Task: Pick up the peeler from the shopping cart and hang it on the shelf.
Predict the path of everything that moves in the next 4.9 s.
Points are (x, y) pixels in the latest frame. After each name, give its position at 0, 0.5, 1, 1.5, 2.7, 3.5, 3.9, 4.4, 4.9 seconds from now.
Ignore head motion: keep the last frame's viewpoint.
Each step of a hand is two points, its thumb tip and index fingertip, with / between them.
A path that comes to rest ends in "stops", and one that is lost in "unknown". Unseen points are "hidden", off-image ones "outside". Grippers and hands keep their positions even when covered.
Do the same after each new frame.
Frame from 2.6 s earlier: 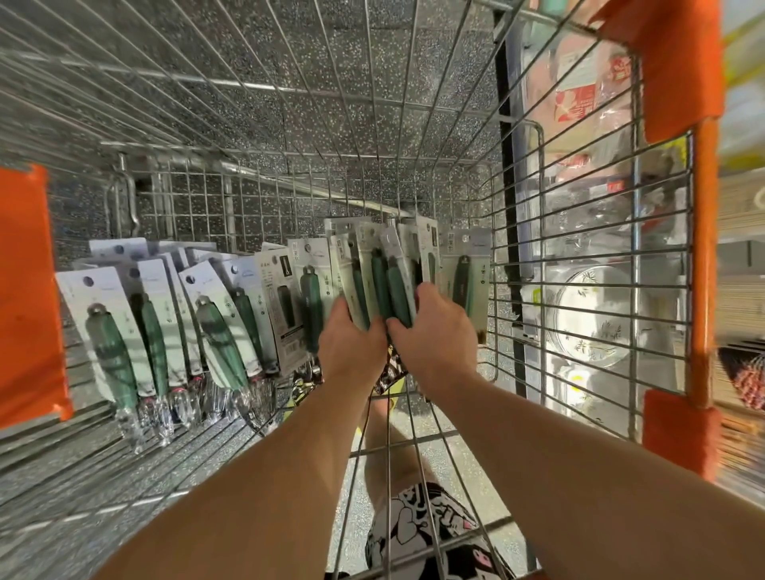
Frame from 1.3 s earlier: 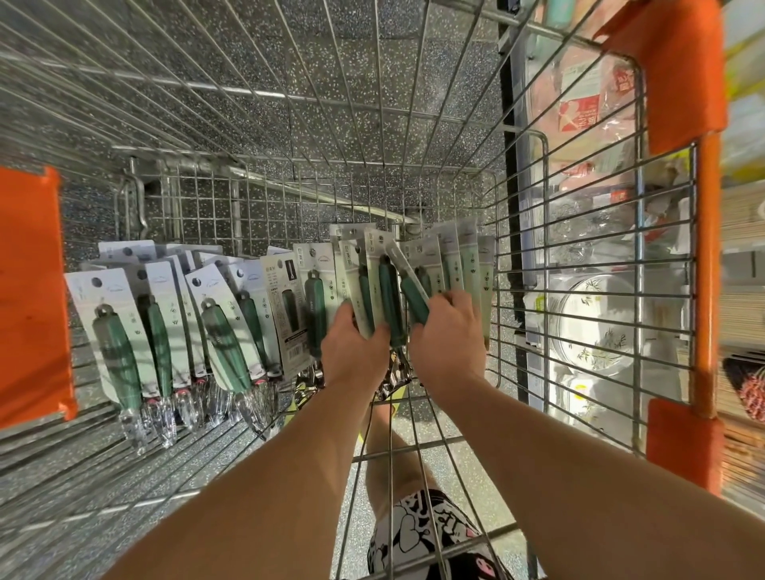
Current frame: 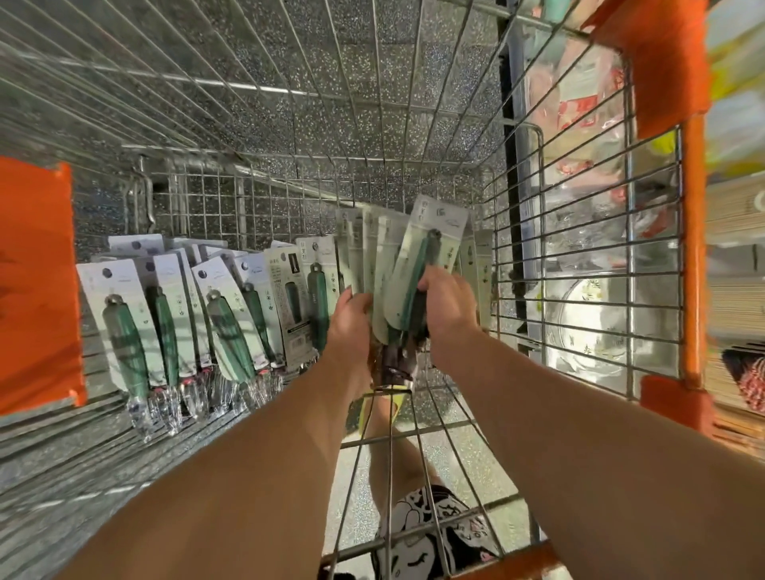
green peeler on card: (422, 265) (428, 232) hidden hidden hidden hidden hidden hidden hidden
green peeler on card: (382, 273) (362, 225) hidden hidden hidden hidden hidden hidden hidden
left hand: (361, 294)/(380, 296) (412, 262)/(393, 270) outside/(741, 103) unknown
right hand: (423, 285)/(417, 285) (419, 242)/(431, 239) unknown

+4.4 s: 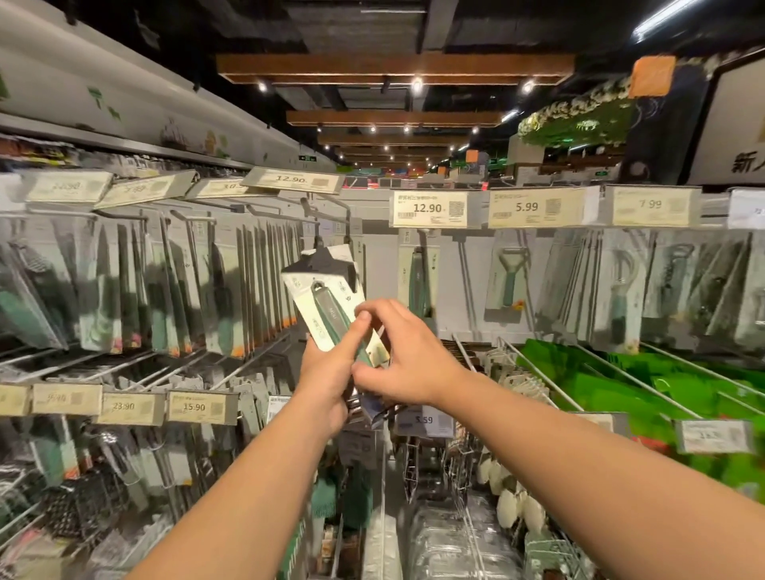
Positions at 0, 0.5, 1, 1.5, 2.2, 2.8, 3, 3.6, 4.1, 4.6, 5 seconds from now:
green peeler on card: (335, 323) (366, 340) (445, 317) (430, 301) (417, 286) (414, 288) (414, 288) hidden hidden hidden hidden
green peeler on card: hidden (331, 339) (333, 351) (348, 336) (367, 323) (360, 328) (364, 333) (446, 301) (430, 295) (419, 283) (420, 278)
green peeler on card: hidden hidden hidden hidden hidden (320, 320) (324, 325) (347, 361) (358, 335) (364, 320) (366, 305)
left hand: (370, 312)/(357, 318) (363, 355)/(373, 354) (341, 380)/(347, 364) (344, 349)/(368, 352) (357, 340)/(380, 344) (357, 360)/(335, 330) (360, 362)/(334, 330) (347, 366)/(353, 353) (358, 341)/(348, 325) (364, 325)/(353, 319) (377, 329)/(379, 308)
right hand: (353, 365)/(353, 313) (376, 377)/(385, 318) (436, 351)/(459, 303) (429, 334)/(447, 291) (416, 309)/(429, 289) (344, 376)/(371, 340) (353, 380)/(375, 347) (441, 330)/(465, 295) (422, 327)/(444, 299) (428, 316)/(434, 313) (374, 339)/(382, 304)

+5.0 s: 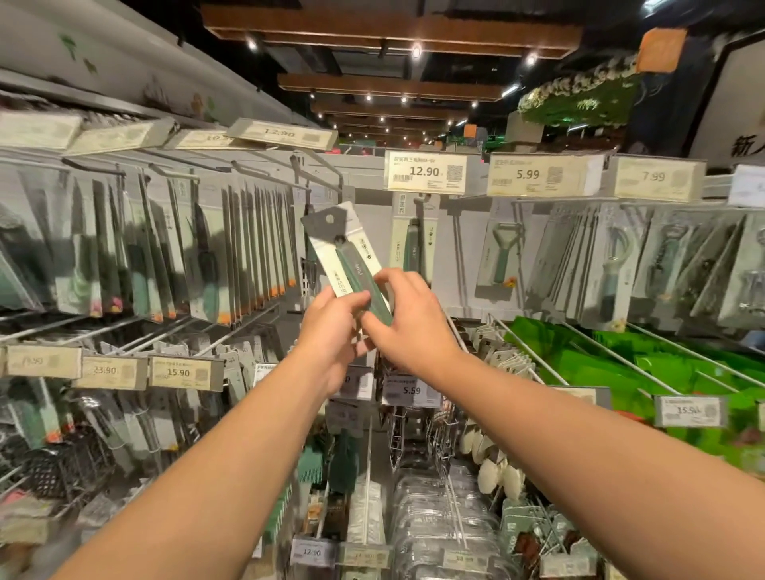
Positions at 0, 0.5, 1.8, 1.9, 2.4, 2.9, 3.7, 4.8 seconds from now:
green peeler on card: (357, 273) (425, 277) (405, 262) (403, 257) hidden hidden hidden hidden
left hand: (367, 298)/(371, 277) (353, 324)/(355, 323) (322, 326)/(318, 315) (294, 341)/(292, 327) outside outside outside outside
right hand: (364, 308)/(373, 274) (423, 306)/(440, 270) (403, 306)/(405, 275) (356, 325)/(353, 294) outside outside outside outside

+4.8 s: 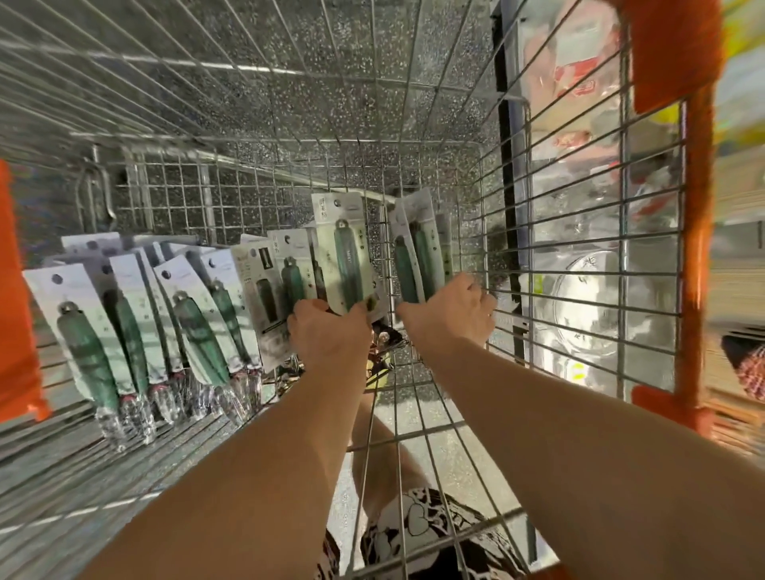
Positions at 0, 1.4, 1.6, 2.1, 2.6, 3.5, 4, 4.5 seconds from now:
green peeler on card: (421, 257) (395, 211) (429, 211) hidden hidden hidden hidden hidden
green peeler on card: (347, 263) (337, 188) (333, 189) hidden hidden hidden hidden hidden
left hand: (364, 297)/(326, 304) (372, 227)/(377, 243) (392, 241)/(397, 263) unknown
right hand: (404, 305)/(458, 281) (350, 226)/(382, 253) (387, 224)/(436, 241) unknown

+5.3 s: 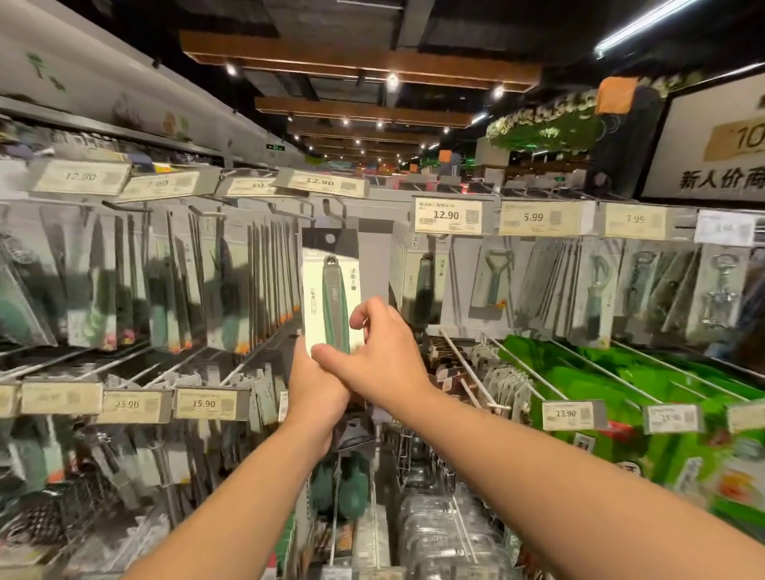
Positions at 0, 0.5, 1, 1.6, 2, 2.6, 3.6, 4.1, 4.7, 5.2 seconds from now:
green peeler on card: (335, 311) (327, 327) (339, 293) (339, 279) (340, 260) (329, 250) hidden hidden hidden hidden
green peeler on card: hidden (288, 365) (249, 361) (265, 342) (288, 331) (302, 321) (342, 273) (332, 273) (330, 261) (326, 248)
green peeler on card: hidden hidden hidden hidden hidden hidden (275, 315) (268, 310) (278, 292) (287, 287)
left hand: (345, 346)/(337, 331) (319, 358)/(300, 347) (274, 351)/(257, 341) (283, 330)/(267, 323) (293, 335)/(297, 335) (312, 320)/(296, 312) (291, 348)/(277, 321) (281, 342)/(274, 319) (282, 320)/(283, 309) (301, 316)/(297, 302)
right hand: (318, 345)/(353, 327) (322, 353)/(340, 333) (333, 325)/(354, 296) (333, 303)/(351, 279) (348, 289)/(352, 265) (332, 285)/(334, 288) (339, 284)/(359, 269) (325, 274)/(348, 257) (334, 283)/(342, 259) (311, 277)/(320, 277)

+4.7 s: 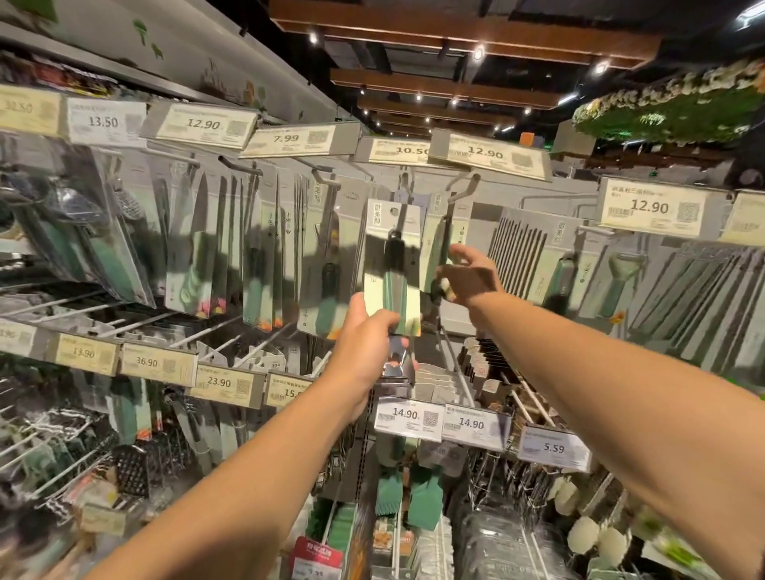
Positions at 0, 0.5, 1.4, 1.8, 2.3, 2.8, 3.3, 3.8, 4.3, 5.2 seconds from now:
green peeler on card: (441, 249) (446, 234) hidden hidden hidden hidden hidden hidden hidden hidden
green peeler on card: (393, 281) (405, 277) (503, 267) (466, 257) (447, 254) (446, 255) (446, 255) hidden hidden hidden
left hand: (393, 313)/(392, 300) (413, 311)/(410, 294) (408, 366)/(417, 351) (414, 343)/(422, 336) (399, 307)/(403, 299) (384, 314)/(383, 313) (303, 380)/(297, 372) outside unknown
right hand: (442, 274)/(450, 247) (425, 266)/(433, 267) (485, 279)/(513, 247) (462, 279)/(472, 275) (456, 271)/(458, 243) (458, 289)/(462, 268) (350, 359)/(346, 339) outside outside outside

